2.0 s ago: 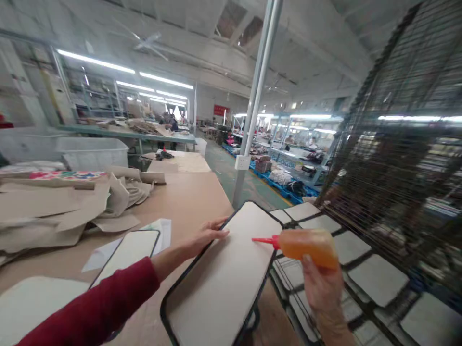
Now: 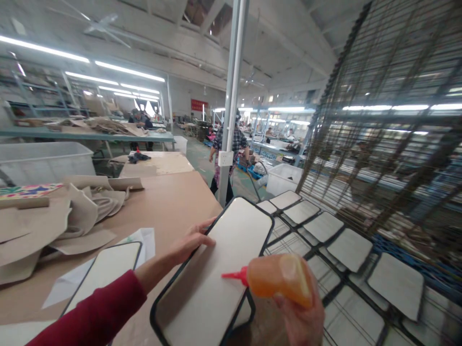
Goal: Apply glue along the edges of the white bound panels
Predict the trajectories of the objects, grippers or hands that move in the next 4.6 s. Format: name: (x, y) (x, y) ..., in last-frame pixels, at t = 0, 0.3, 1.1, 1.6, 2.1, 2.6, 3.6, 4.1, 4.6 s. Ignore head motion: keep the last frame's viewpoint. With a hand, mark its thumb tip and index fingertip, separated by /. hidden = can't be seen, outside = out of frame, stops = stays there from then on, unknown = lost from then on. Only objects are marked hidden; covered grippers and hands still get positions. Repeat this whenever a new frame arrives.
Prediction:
amber glue bottle with red nozzle: (278, 278) (279, 297) (398, 273) (391, 294) outside outside outside outside hidden
white panel with dark binding: (214, 273) (217, 265) (247, 267) (260, 269) (292, 274) (345, 290) (341, 281) (401, 345) outside
left hand: (212, 245)/(222, 218) (215, 241)/(221, 218) (243, 247)/(246, 222) (256, 245)/(256, 221) (294, 248)/(288, 223) (341, 258)/(332, 232) (333, 261)/(336, 250) (389, 319)/(388, 300) (399, 345)/(390, 326)
right hand: (279, 288)/(304, 260) (290, 303)/(303, 272) (392, 280)/(425, 267) (391, 308)/(406, 287) outside (459, 328)/outside outside unknown

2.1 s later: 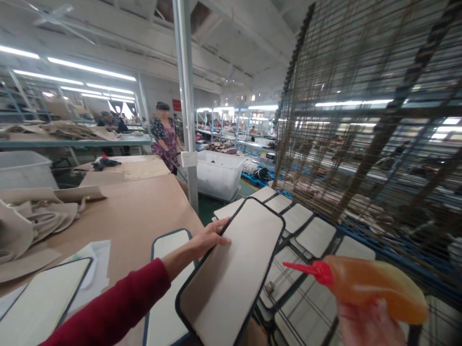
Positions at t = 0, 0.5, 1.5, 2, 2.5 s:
amber glue bottle with red nozzle: (370, 284) (374, 289) outside outside hidden
white panel with dark binding: (232, 271) (283, 280) (297, 269) (350, 320) outside
left hand: (233, 244)/(239, 220) (279, 248)/(280, 224) (291, 251)/(296, 239) (341, 298)/(343, 280) (348, 321)/(343, 304)
right hand: (373, 290)/(371, 275) (366, 301)/(389, 286) outside unknown

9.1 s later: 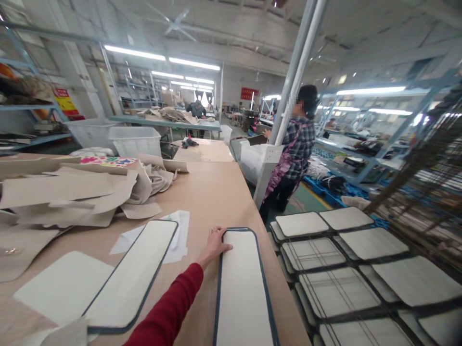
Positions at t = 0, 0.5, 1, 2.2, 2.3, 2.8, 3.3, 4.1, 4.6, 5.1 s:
white panel with dark binding: (243, 286) (244, 285) (261, 299) outside outside outside outside outside outside outside
left hand: (230, 248)/(227, 231) (228, 247)/(228, 231) (253, 254)/(253, 251) unknown

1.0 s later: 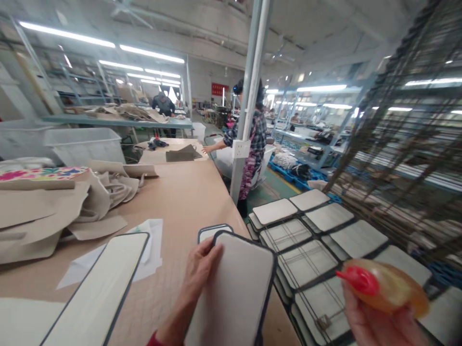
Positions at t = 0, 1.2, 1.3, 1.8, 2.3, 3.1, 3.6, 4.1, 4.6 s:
amber glue bottle with red nozzle: (384, 286) hidden hidden outside outside outside outside outside outside
white panel with dark binding: (235, 293) outside outside outside outside outside outside (241, 341) (233, 339)
left hand: (224, 252)/(226, 248) outside outside outside outside outside/(331, 338) (340, 322)/(329, 320) (322, 298)/(316, 296) (301, 264)/(292, 260)

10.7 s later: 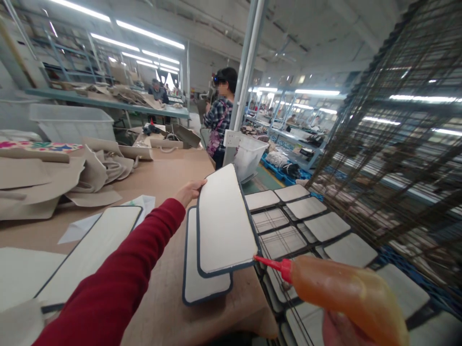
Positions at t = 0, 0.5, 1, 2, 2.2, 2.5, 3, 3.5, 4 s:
amber glue bottle with red nozzle: (345, 292) (361, 264) (290, 268) (310, 277) (314, 279) (383, 260) (388, 262) (393, 276) (391, 283)
white panel with dark binding: (225, 220) (229, 204) (246, 221) (242, 235) (234, 231) (225, 242) (228, 256) (226, 251) (225, 247)
left hand: (208, 182)/(212, 181) (202, 181)/(205, 181) (207, 221)/(209, 214) (261, 220)/(264, 216) (254, 219)/(262, 215) (250, 229)/(264, 224) (255, 233)/(266, 231) (254, 228)/(265, 229) (250, 225)/(262, 226)
right hand: (323, 298)/(367, 279) (365, 271)/(358, 257) (299, 279)/(292, 267) unknown

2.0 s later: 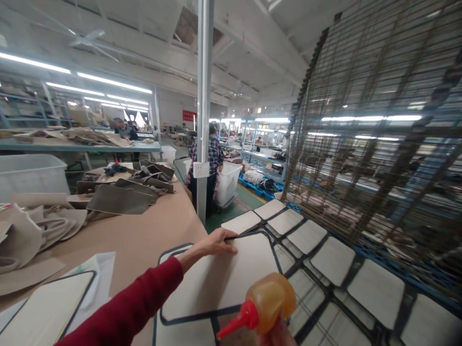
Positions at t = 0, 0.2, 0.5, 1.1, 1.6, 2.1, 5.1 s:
amber glue bottle with red nozzle: (296, 311) (301, 312) (346, 272) (348, 274) (354, 289) (356, 297) hidden
white panel with dark binding: (220, 277) (210, 275) (198, 296) (196, 318) (193, 312) (193, 306) (189, 315)
left hand: (238, 254)/(241, 247) (231, 255)/(239, 247) (225, 270)/(239, 258) (225, 277)/(238, 269) (222, 272)/(238, 267) (218, 268)/(234, 263) (211, 252)/(220, 245)

